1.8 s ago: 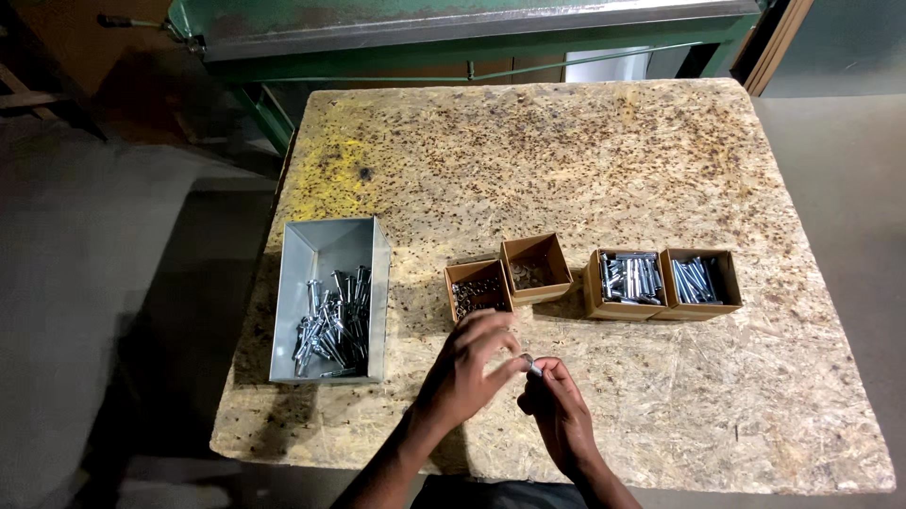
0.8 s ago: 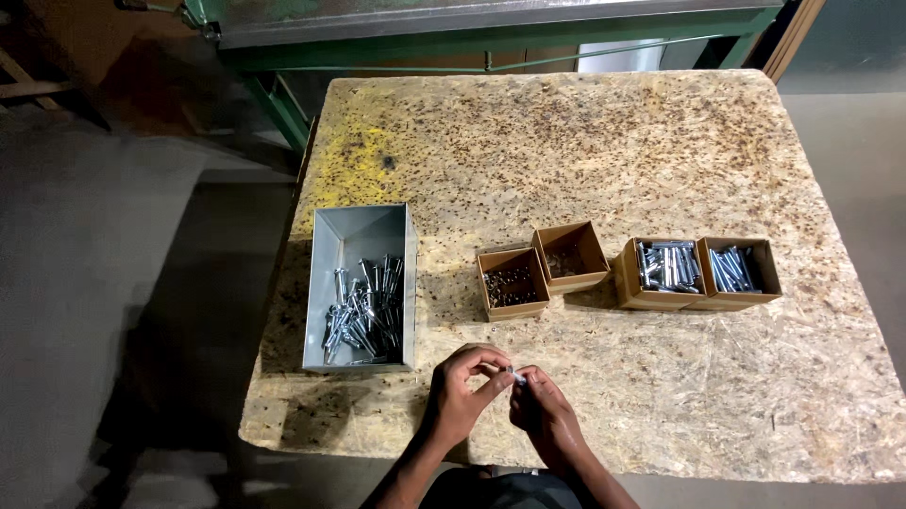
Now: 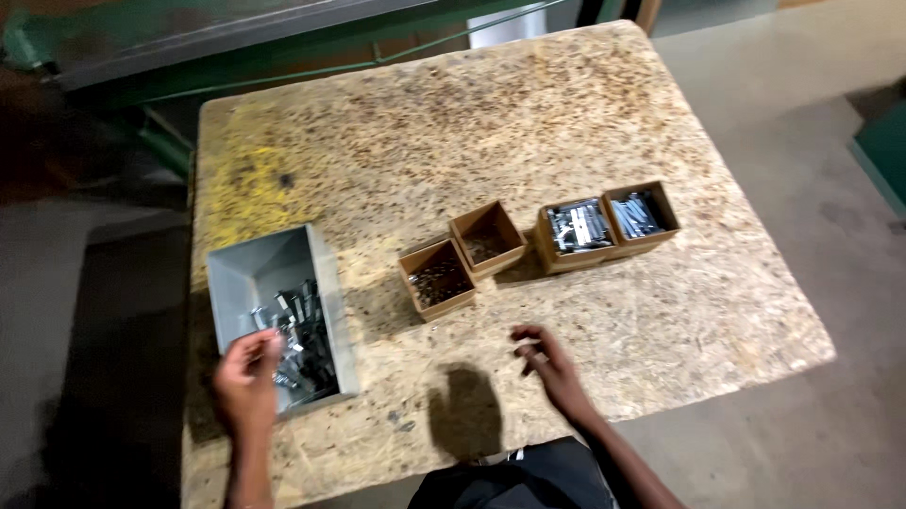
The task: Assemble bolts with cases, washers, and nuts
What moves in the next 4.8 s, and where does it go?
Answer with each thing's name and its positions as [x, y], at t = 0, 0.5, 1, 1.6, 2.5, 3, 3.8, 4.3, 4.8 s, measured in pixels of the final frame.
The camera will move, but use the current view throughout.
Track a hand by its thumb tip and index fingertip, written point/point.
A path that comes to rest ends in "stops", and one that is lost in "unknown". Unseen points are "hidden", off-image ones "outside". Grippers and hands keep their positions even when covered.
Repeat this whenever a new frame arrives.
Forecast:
steel bolt: hidden hidden hidden [658, 260] [633, 272] [604, 305] [586, 357] [589, 340] [581, 326]
steel sleeve: hidden hidden hidden hidden [602, 270] [600, 305] [580, 356] [582, 337] [576, 325]
left hand: [275, 340]/[272, 332] [269, 348]/[262, 334] [490, 295]/[497, 283] [567, 244]/[556, 219] [593, 278]/[608, 263] [603, 314]/[610, 298] [480, 243]/[487, 238] [470, 236]/[479, 238] [493, 227]/[488, 232]
right hand: [523, 348]/[516, 337] [653, 235]/[642, 220] [634, 231]/[639, 230] [670, 268]/[677, 265] [661, 276]/[652, 271] [617, 310]/[602, 297] [608, 353]/[591, 354] [608, 348]/[593, 343] [600, 335]/[585, 329]

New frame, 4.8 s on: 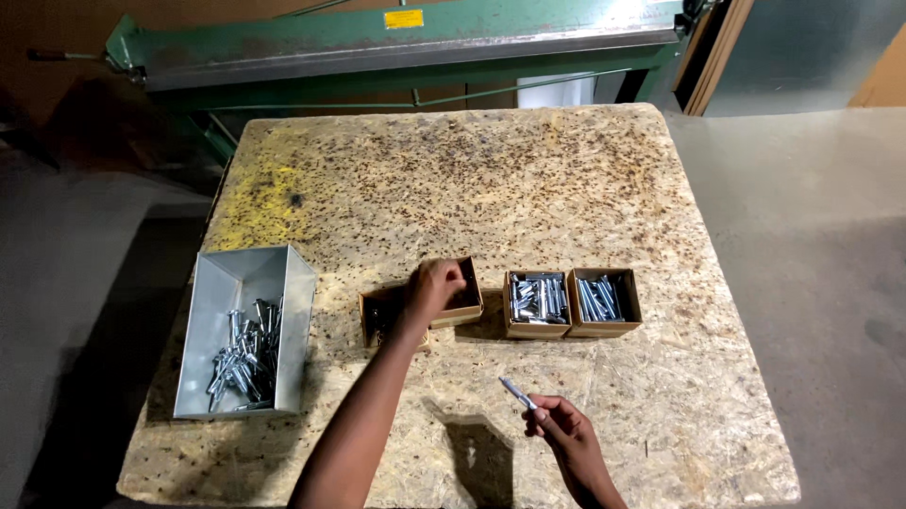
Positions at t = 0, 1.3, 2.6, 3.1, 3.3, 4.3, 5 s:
steel bolt: [522, 397] [508, 388] [497, 402] [478, 408] stops
steel sleeve: [518, 394] [507, 387] [496, 401] [477, 406] stops
flat steel washer: hidden [501, 374] [490, 389] [465, 396] [469, 394] hidden hidden
left hand: [464, 279]/[457, 284] [415, 326]/[412, 316] [405, 318]/[410, 326] [445, 391]/[447, 386] [446, 399]/[448, 391] [459, 387]/[452, 387] [451, 399]/[451, 393]
right hand: [538, 411]/[527, 401] [518, 400]/[509, 389] [506, 415]/[496, 407] [495, 418]/[483, 408] [496, 414]/[487, 403] stops

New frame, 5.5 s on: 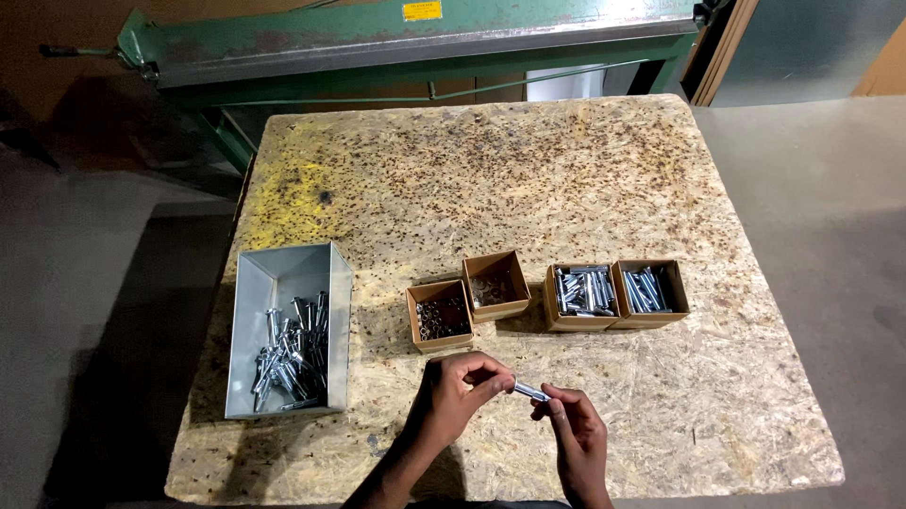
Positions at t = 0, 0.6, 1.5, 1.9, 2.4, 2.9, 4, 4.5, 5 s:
steel bolt: [531, 392] [529, 394] [535, 400] [532, 398] [521, 398] [488, 412] [414, 427] [337, 389] [266, 341]
steel sleeve: [529, 392] [528, 392] [535, 399] [532, 398] [521, 398] [493, 411] hidden hidden hidden
small steel nut: hidden hidden [519, 394] [520, 393] [507, 386] [464, 412] hidden hidden hidden
left hand: [514, 380]/[512, 379] [511, 379]/[509, 379] [530, 408]/[524, 386] [511, 394]/[528, 388] [501, 394]/[513, 371] [451, 402]/[469, 405] [395, 429]/[400, 418] [330, 395]/[338, 378] [275, 338]/[260, 322]
right hand: [553, 403]/[545, 389] [555, 402]/[544, 390] [547, 389]/[540, 400] [544, 391]/[539, 398] [534, 396]/[532, 403] [508, 399]/[507, 415] [431, 416]/[425, 424] [420, 420]/[399, 428] [588, 362]/[582, 358]

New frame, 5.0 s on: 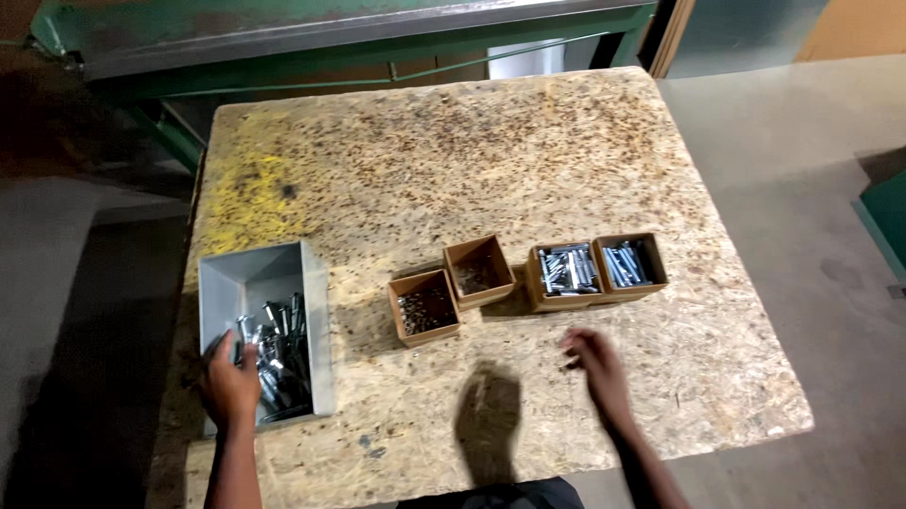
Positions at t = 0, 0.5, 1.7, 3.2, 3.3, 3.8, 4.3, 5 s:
steel bolt: hidden hidden [636, 269] [569, 424] [572, 425] [578, 390] [550, 380] [540, 376]
steel sleeve: hidden hidden [565, 278] [566, 423] [569, 424] [575, 387] [549, 378] [540, 375]
left hand: [250, 347]/[232, 331] [404, 363]/[405, 349] [575, 282]/[568, 278] [477, 261]/[482, 263] [479, 257]/[482, 261] [530, 325]/[531, 324] [529, 382]/[538, 363] [506, 407]/[535, 359]
right hand: [576, 340]/[569, 337] [616, 271]/[618, 273] [650, 274]/[633, 266] [580, 432]/[565, 423] [581, 432]/[569, 425] [583, 396]/[571, 388] [554, 393]/[549, 381] [547, 386]/[544, 389]

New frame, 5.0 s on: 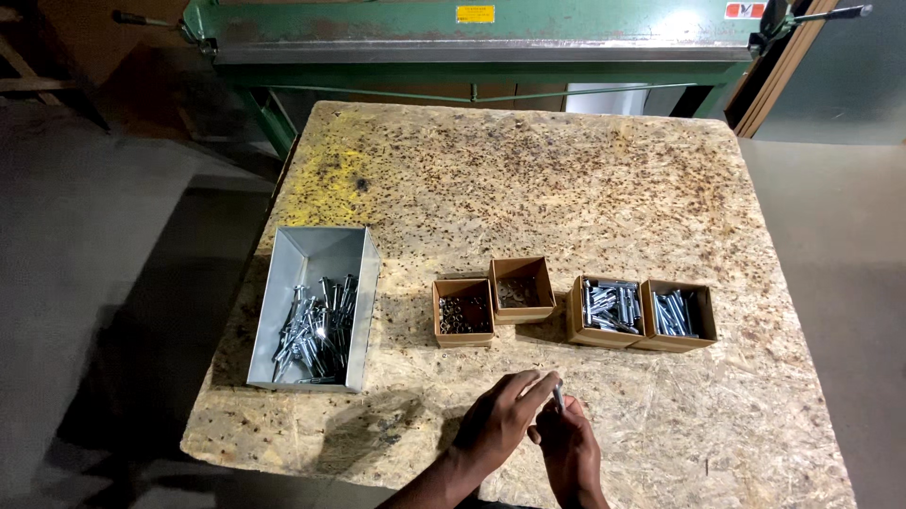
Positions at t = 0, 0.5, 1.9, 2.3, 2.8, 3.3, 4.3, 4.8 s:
steel bolt: [558, 399] [557, 405] [540, 404] [536, 406] [530, 405] [521, 407] [479, 400] [311, 334]
steel sleeve: [558, 397] [557, 405] [539, 405] [536, 406] [530, 405] [524, 407] [480, 402] hidden
flat steel washer: [558, 383] [556, 395] [533, 396] [528, 396] [521, 395] [513, 397] [471, 393] hidden
small steel nut: hidden hidden [529, 394] [524, 394] [518, 394] [507, 396] [470, 391] hidden
left hand: [518, 419]/[555, 377] [455, 305]/[455, 318] [532, 402]/[530, 391] [526, 400]/[518, 394] [528, 416]/[529, 380] [516, 407]/[502, 385] [480, 412]/[468, 389] [317, 334]/[310, 324]
right hand: [563, 410]/[559, 412] [563, 413]/[563, 411] [546, 409]/[535, 413] [542, 410]/[528, 411] [539, 409]/[524, 412] [530, 410]/[516, 412] [492, 410]/[483, 412] [497, 420]/[486, 413]

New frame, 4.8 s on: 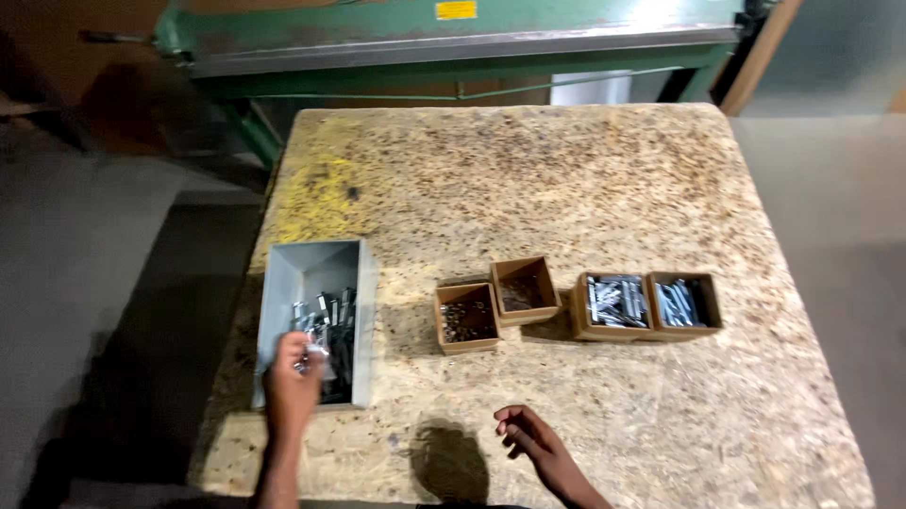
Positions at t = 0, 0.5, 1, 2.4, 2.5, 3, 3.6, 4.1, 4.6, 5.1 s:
steel bolt: [313, 352] [294, 348] hidden hidden hidden hidden hidden hidden hidden hidden
steel bolt: hidden hidden hidden [701, 338] [704, 339] [663, 355] [608, 410] [602, 445] [610, 428] [597, 412]
steel sleeve: hidden hidden hidden [611, 303] [622, 316] [627, 350] [603, 408] [598, 443] [605, 426] [594, 409]
left hand: [319, 352]/[312, 342] [295, 355]/[296, 343] [361, 335]/[367, 325] [619, 310]/[614, 306] [621, 325]/[619, 317] [608, 356]/[611, 350] [556, 298]/[554, 298] [512, 284]/[517, 293] [505, 283]/[503, 295] [555, 338]/[556, 324]
right hand: [508, 426]/[496, 419] [671, 326]/[672, 319] [667, 311]/[677, 313] [722, 353]/[712, 344] [725, 352]/[716, 343] [691, 371]/[685, 357] [630, 413]/[606, 406] [628, 447]/[605, 442] [632, 437]/[610, 426] [617, 426]/[601, 413]

